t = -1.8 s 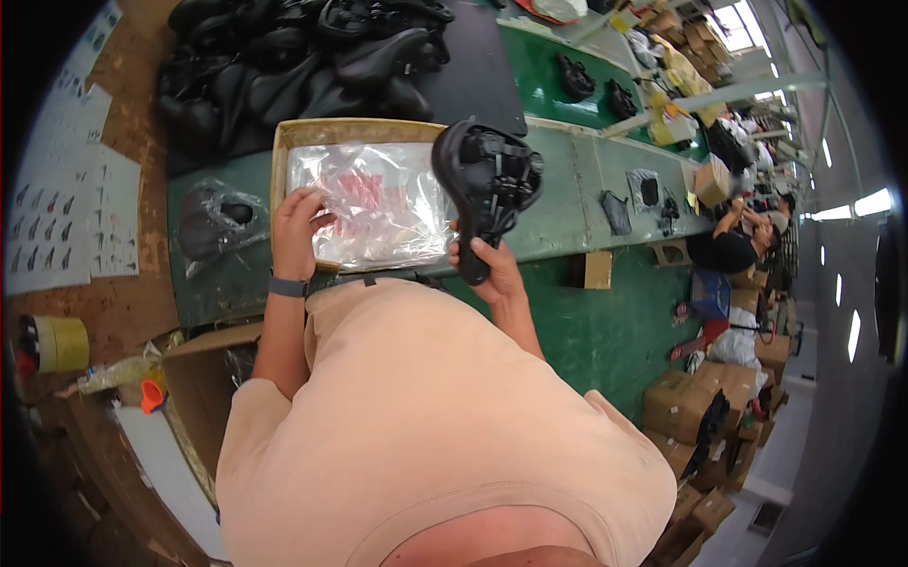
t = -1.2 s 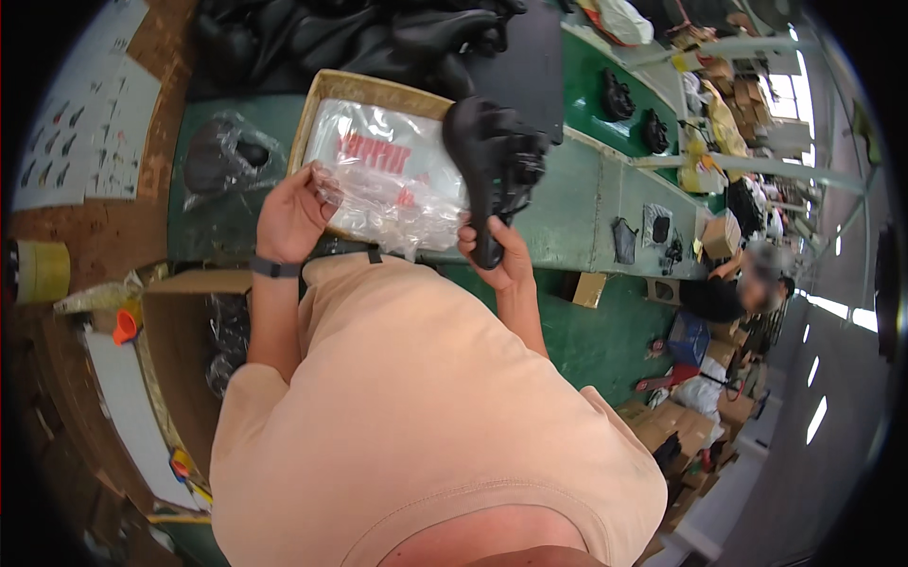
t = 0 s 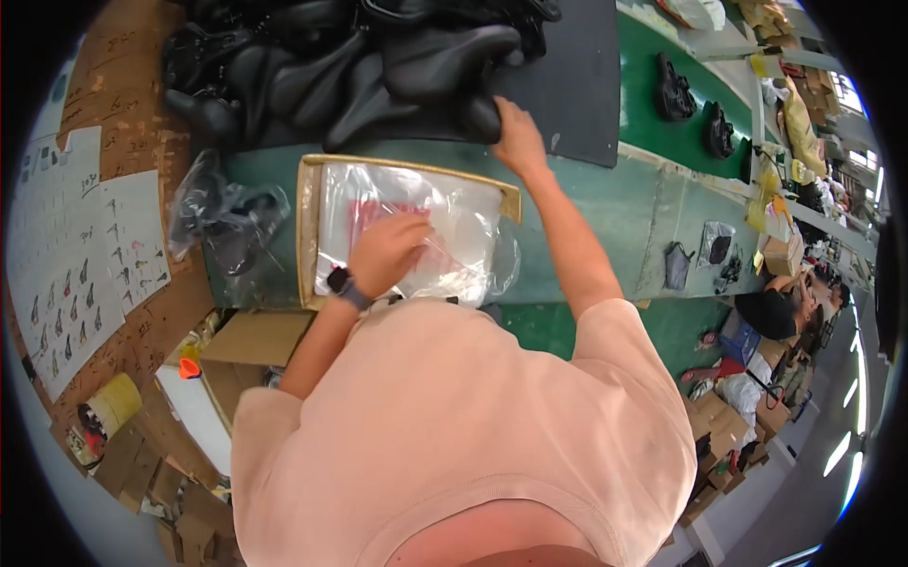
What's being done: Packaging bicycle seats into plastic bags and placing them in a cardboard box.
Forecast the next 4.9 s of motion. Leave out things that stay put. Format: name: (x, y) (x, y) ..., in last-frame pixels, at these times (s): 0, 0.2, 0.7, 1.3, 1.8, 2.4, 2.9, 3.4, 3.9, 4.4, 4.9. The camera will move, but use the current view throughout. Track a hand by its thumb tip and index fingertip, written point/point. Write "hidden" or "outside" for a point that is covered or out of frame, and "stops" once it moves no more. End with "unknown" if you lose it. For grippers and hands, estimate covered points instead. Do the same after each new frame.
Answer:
black bicycle seat: (461, 119) (552, 183) (521, 272) (532, 291) (528, 268) (545, 270) (454, 221) (222, 177) (272, 225) stops
clear plastic bag with red print: (411, 227) (411, 227) (389, 238) (399, 229) (393, 257) (396, 285) (452, 228) (225, 183) (269, 230) stops
black bicycle seat: (443, 61) (443, 61) (443, 61) (443, 61) (443, 61) (443, 61) (443, 61) (447, 66) (508, 140) (534, 324) (527, 313)
clear plastic bag with red print: hidden hidden hidden hidden hidden hidden (385, 235) (385, 235) (385, 235) (403, 223) (399, 219)
left hand: (404, 244)/(410, 222) (418, 278)/(432, 254) (445, 217)/(438, 216) (445, 231)/(450, 229) (416, 296)/(414, 290) (298, 323)/(307, 321) (446, 380)/(452, 374) (185, 258)/(183, 240) (464, 256)/(462, 246) (479, 238)/(469, 235) (444, 236)/(447, 234)
right hand: (501, 140)/(503, 101) (574, 220)/(576, 189) (545, 240)/(594, 246) (525, 334)/(555, 317) (501, 334)/(490, 308) (508, 367)/(489, 347) (455, 333)/(466, 296) (499, 84)/(512, 35) (532, 187)/(552, 167) (547, 349)/(521, 347) (519, 334)/(506, 333)

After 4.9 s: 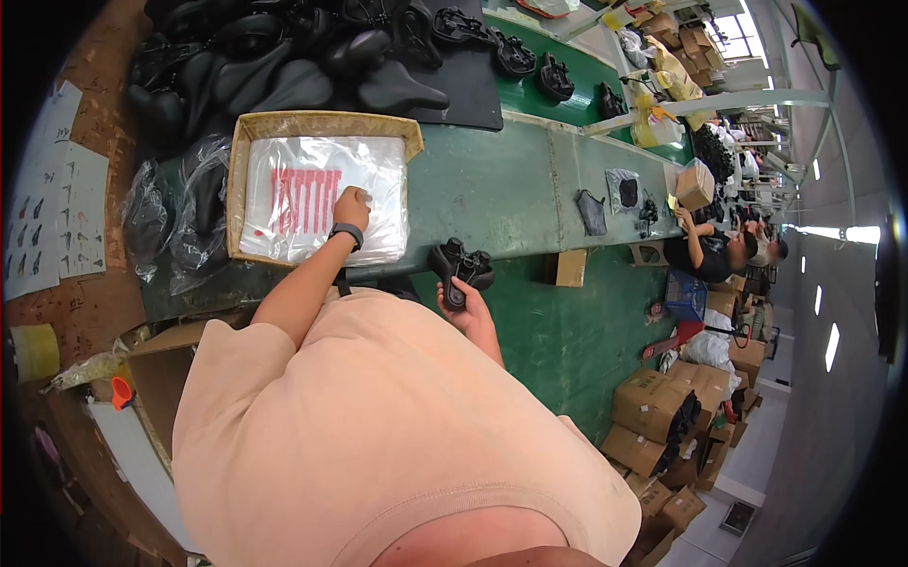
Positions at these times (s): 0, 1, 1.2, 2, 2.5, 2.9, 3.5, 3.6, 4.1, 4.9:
black bicycle seat: (460, 269) (394, 174) (357, 190) (364, 177) (143, 175) (138, 180) stops
clear plastic bag with red print: (319, 198) (305, 211) (292, 215) (364, 143) (142, 183) (139, 176) stops
black bicycle seat: (397, 91) (397, 91) (397, 91) (397, 91) (397, 91) (428, 139) (469, 168) (479, 169) (458, 200) (439, 191)
clear plastic bag with red print: hidden hidden hidden hidden (332, 163) (332, 163) (327, 187) (334, 182) (323, 187) (315, 189)
left hand: (362, 190)/(364, 192) (266, 239)/(268, 234) (340, 249)/(348, 245) (400, 150)/(404, 144) (154, 100)/(139, 104) (404, 194)/(395, 190) (363, 193)/(369, 195) (353, 196)/(357, 197) (352, 198)/(355, 196) (355, 200)/(350, 201)
right hand: (455, 276)/(442, 281) (393, 238)/(365, 225) (373, 251)/(351, 240) (398, 218)/(396, 191) (434, 103)/(443, 72) (427, 176)/(441, 171) (456, 183)/(449, 200) (457, 158)/(440, 177) (455, 238)/(489, 211) (430, 239)/(423, 219)

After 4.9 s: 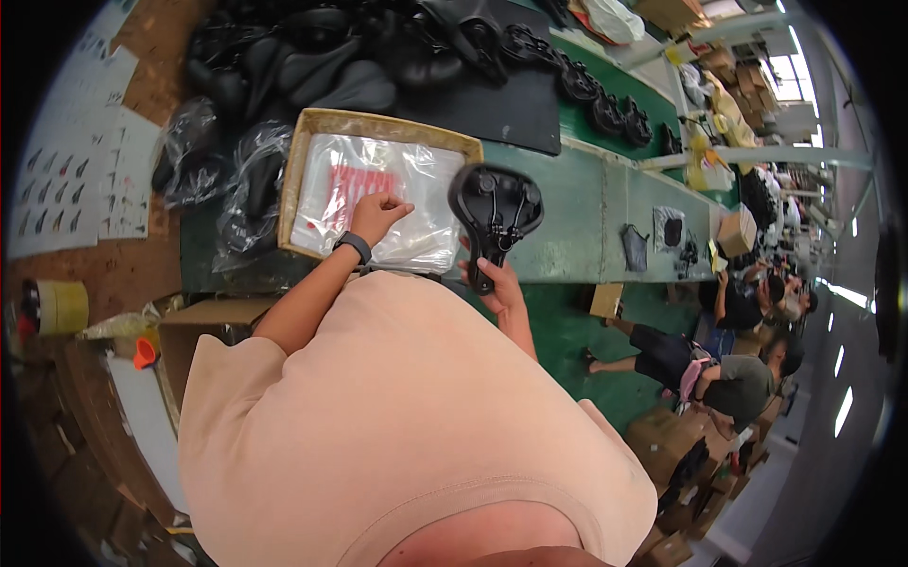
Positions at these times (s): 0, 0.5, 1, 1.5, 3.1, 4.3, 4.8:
black bicycle seat: (494, 213) (409, 181) (464, 177) (480, 173) (198, 209) (198, 262) (198, 262)
clear plastic bag with red print: (372, 196) (344, 206) (375, 231) (378, 225) (199, 212) (197, 265) (197, 265)
black bicycle seat: hidden hidden hidden hidden (398, 34) (516, 243) (490, 286)
left hand: (409, 209)/(403, 209) (366, 224)/(371, 225) (347, 202)/(344, 196) (363, 196)/(381, 199) (202, 220)/(222, 201) (397, 244)/(392, 236) (435, 204)/(424, 204)
right hand: (479, 260)/(474, 238) (414, 231)/(413, 219) (460, 267)/(438, 233) (466, 279)/(445, 232) (454, 114)/(457, 94) (502, 273)/(522, 270) (477, 311)/(475, 314)

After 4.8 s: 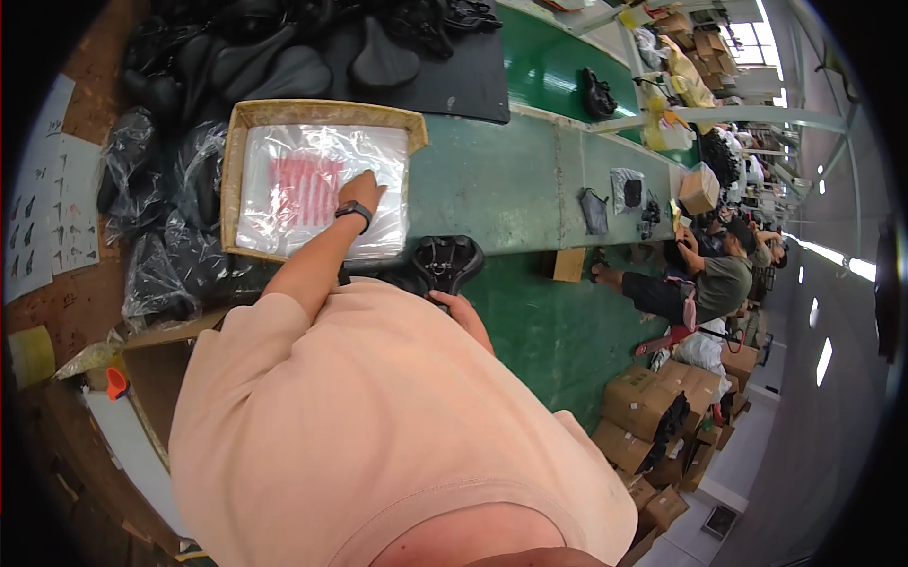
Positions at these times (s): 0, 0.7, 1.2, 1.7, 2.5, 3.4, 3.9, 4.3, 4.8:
black bicycle seat: (447, 265) (401, 177) (347, 185) (481, 163) (167, 145) (186, 170) stops
clear plastic bag with red print: (319, 189) (302, 193) (286, 220) (351, 222) (154, 151) (184, 174) stops
black bicycle seat: (383, 61) (383, 61) (383, 61) (383, 61) (383, 61) (482, 193) (447, 211) (461, 211) (398, 193)
clear plastic bag with red print: hidden hidden hidden (320, 164) (320, 164) (320, 164) (318, 182) (330, 186) (302, 175)
left hand: (383, 185)/(372, 186) (331, 215)/(331, 214) (324, 256)/(336, 250) (248, 195)/(259, 196) (79, 173)/(84, 163) (392, 176)/(380, 175) (356, 185)/(353, 188) (332, 181)/(335, 186) (333, 162)/(332, 169)
right hand: (435, 292)/(433, 295) (398, 244)/(385, 215) (348, 253)/(343, 235) (452, 246)/(437, 216) (431, 86)/(452, 82) (473, 209)/(463, 220) (455, 258)/(479, 221) (429, 239)/(453, 236) (386, 241)/(403, 206)

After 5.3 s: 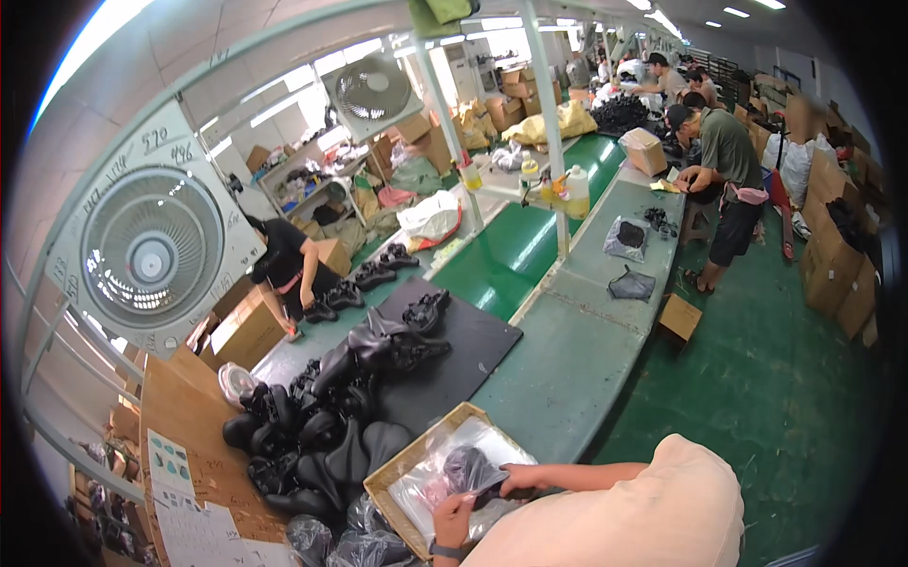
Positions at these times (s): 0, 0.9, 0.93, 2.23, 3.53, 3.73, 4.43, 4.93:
black bicycle seat: (471, 471) (347, 531) (348, 531) hidden hidden (354, 526) stops
clear plastic bag with red print: (451, 479) (349, 540) (352, 540) hidden hidden (357, 525) stops
black bicycle seat: (420, 350) (408, 350) (413, 348) (566, 435) (537, 421) (511, 415) (462, 443) (437, 487)
clear plastic bag with red print: hidden (466, 500) (466, 500) (461, 477) (474, 476) (477, 486) (456, 493) (407, 519)
left hand: (467, 497)/(469, 497) (380, 549)/(388, 558) (384, 548)/(388, 559) (500, 453)/(494, 456) (465, 475)/(465, 480) (479, 471)/(479, 477) (454, 504)/(461, 499) (371, 514)/(379, 512)
right hand: (501, 486)/(496, 470) (436, 362)/(431, 339) (437, 353)/(432, 331) (582, 470)/(597, 445) (580, 432)/(571, 427) (565, 432)/(544, 426) (499, 473)/(485, 460) (483, 507)/(450, 478)

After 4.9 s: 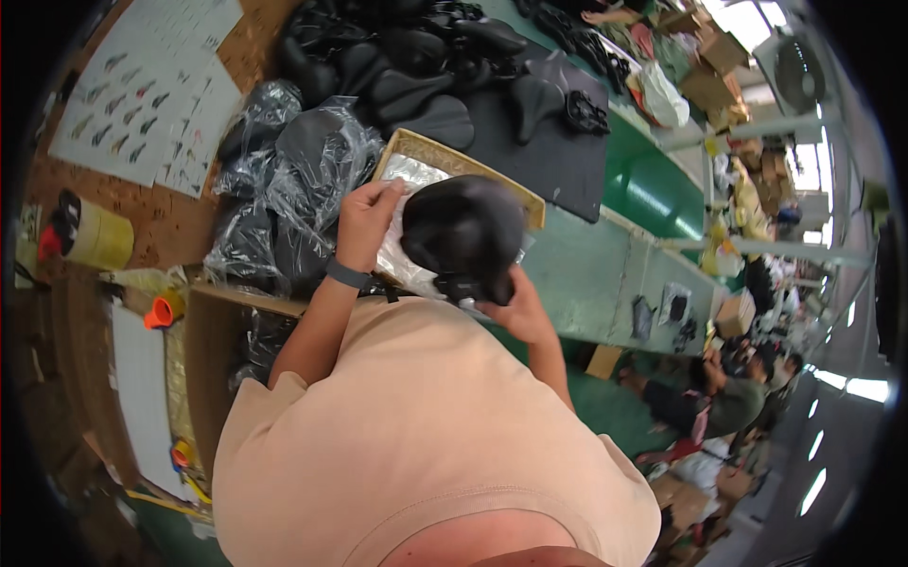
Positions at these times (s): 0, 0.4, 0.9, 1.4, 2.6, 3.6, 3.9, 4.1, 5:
black bicycle seat: (463, 234) (306, 169) (255, 153) (259, 150) (280, 146) stops
clear plastic bag with red print: (411, 227) (309, 168) (260, 165) (263, 161) (280, 154) stops
black bicycle seat: (444, 122) (444, 122) (450, 124) (518, 152) (546, 325) (504, 236) (528, 231) (534, 236) (469, 250)
clear plastic bag with red print: hidden (443, 235) (443, 235) (443, 235) (428, 233) (414, 229) (436, 242) (436, 242) (411, 267)
left hand: (405, 188)/(410, 194) (245, 178)/(255, 176) (256, 217)/(250, 215) (268, 215)/(249, 203) (496, 267)/(491, 269) (464, 263)/(464, 262) (405, 229)/(411, 230) (411, 227)/(413, 229) (421, 204)/(428, 210)
right hand: (479, 306)/(491, 250) (424, 157)/(421, 147) (394, 146)/(395, 134) (531, 177)/(533, 167) (548, 355)/(558, 338) (508, 295)/(505, 257) (525, 291)/(523, 258) (530, 297)/(527, 262) (488, 320)/(502, 264)

